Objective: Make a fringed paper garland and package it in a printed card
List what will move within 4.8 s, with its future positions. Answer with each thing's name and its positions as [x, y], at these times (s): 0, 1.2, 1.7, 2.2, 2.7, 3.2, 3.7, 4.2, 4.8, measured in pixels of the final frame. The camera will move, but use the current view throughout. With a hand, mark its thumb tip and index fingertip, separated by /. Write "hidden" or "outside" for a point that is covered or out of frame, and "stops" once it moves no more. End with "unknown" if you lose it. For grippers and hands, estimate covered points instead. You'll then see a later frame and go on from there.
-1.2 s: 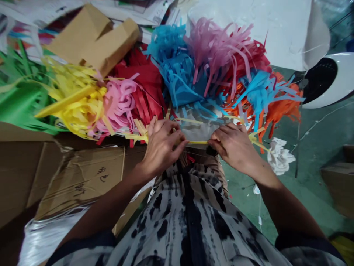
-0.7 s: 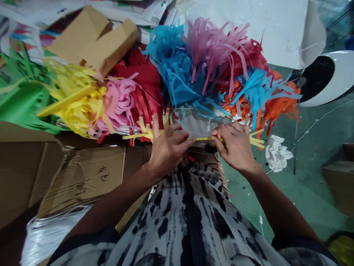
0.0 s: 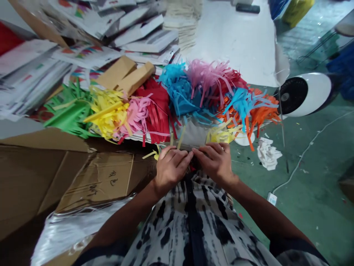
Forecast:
yellow fringed paper tassel: [194, 150] [177, 148] [180, 153] [172, 148] [171, 142] [161, 145] [161, 154] [166, 159] [174, 156]
left hand: [187, 158]/[194, 155] [172, 136]/[167, 137] [184, 143]/[178, 147] [173, 138]/[172, 143] [168, 137]/[168, 139] [162, 137]/[162, 135] [164, 153]/[164, 152] [170, 158]/[162, 155] [171, 150]/[172, 157]
right hand: [197, 153]/[193, 149] [180, 151]/[181, 153] [178, 134]/[178, 138] [198, 48]/[196, 52] [204, 61]/[203, 61] [183, 65]/[182, 71] [167, 147]/[169, 147] [166, 156]/[169, 155] [182, 132]/[185, 136]

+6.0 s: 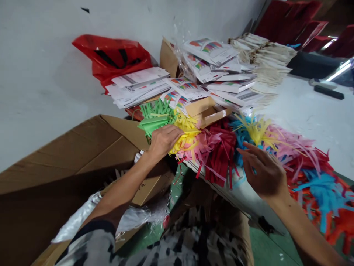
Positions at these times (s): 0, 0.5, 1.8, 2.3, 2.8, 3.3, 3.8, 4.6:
yellow fringed paper tassel: hidden hidden hidden hidden hidden [185, 132] [181, 133] [195, 103]
left hand: [183, 135]/[183, 135] [190, 141]/[198, 129] [321, 261]/[327, 243] [186, 140]/[187, 137] [187, 128]/[183, 130] [185, 131]/[184, 131] [170, 133]/[169, 131] [170, 135]/[173, 134]
right hand: [244, 159]/[237, 151] [340, 263]/[350, 252] unknown

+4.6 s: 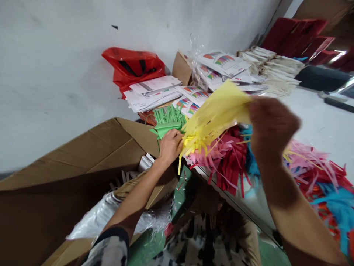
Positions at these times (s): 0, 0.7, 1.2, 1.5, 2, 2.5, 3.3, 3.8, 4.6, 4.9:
yellow fringed paper tassel: [217, 112] [296, 209] outside outside [294, 242] [268, 214] [277, 216] [272, 214] [287, 223] [280, 218]
left hand: [183, 139]/[185, 138] [304, 220]/[285, 190] outside outside [275, 244]/[258, 233] [270, 244]/[290, 232] [266, 208]/[259, 209] [263, 199]/[252, 198] [269, 210]/[276, 216] [264, 228]/[281, 226]
right hand: [251, 104]/[246, 102] [321, 226]/[335, 232] outside outside [321, 242]/[319, 238] [296, 221]/[297, 213] [300, 231]/[295, 235] [292, 224]/[295, 236] [322, 244]/[318, 232] [298, 258]/[289, 237]

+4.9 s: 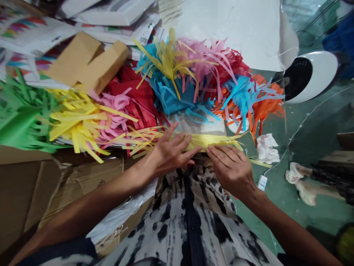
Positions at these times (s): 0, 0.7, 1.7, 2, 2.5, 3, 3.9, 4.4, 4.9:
yellow fringed paper tassel: [200, 141] [200, 142] [195, 147] [196, 147] [191, 148] [202, 151] [197, 153] [200, 153] [200, 153]
left hand: [191, 158]/[202, 147] [200, 169]/[204, 153] [184, 144]/[179, 148] [185, 144]/[182, 142] [159, 150]/[167, 151] [197, 158]/[199, 151] [184, 150]/[179, 151] [190, 154]/[194, 152] [180, 157]/[188, 154]
right hand: [216, 161]/[206, 152] [218, 157]/[212, 152] [210, 147]/[213, 151] [211, 147]/[210, 146] [228, 161]/[216, 156] [214, 159]/[210, 153] [213, 153]/[216, 156] [212, 155]/[208, 152] [220, 162]/[211, 156]

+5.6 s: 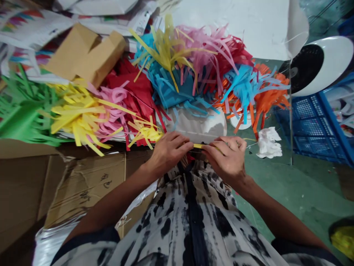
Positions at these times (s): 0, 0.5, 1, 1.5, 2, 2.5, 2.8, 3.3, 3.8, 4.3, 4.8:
yellow fringed paper tassel: [197, 146] [199, 148] [197, 148] [199, 147] [195, 153] [196, 175] [197, 176] [186, 168] [167, 165] [164, 170] [160, 169]
left hand: [190, 148]/[192, 146] [189, 149]/[188, 149] [187, 148]/[182, 148] [184, 146]/[191, 144] [189, 160]/[197, 157] [199, 179]/[201, 176] [203, 186]/[198, 180] [185, 151]/[180, 148] [165, 141]/[164, 137] [176, 153]/[172, 150] [166, 153]/[159, 149]
right hand: [205, 149]/[203, 147] [210, 147]/[210, 149] [209, 145]/[213, 148] [213, 144]/[213, 144] [204, 154]/[197, 153] [212, 162]/[201, 174] [209, 166]/[203, 178] [192, 157]/[188, 151] [195, 143]/[187, 133] [171, 143]/[159, 144] [155, 138]/[154, 129]

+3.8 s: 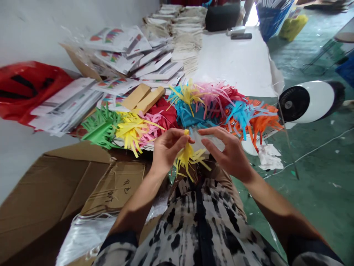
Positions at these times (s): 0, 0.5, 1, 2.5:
yellow fringed paper tassel: [187, 152] [185, 157] [182, 156] [158, 156]
left hand: [188, 136]/[186, 137] [193, 144]/[190, 146] [187, 146]/[181, 147] [161, 146]/[163, 150]
right hand: [204, 141]/[199, 135] [190, 140]/[183, 141] [183, 136]/[181, 133] [180, 97]/[180, 101]

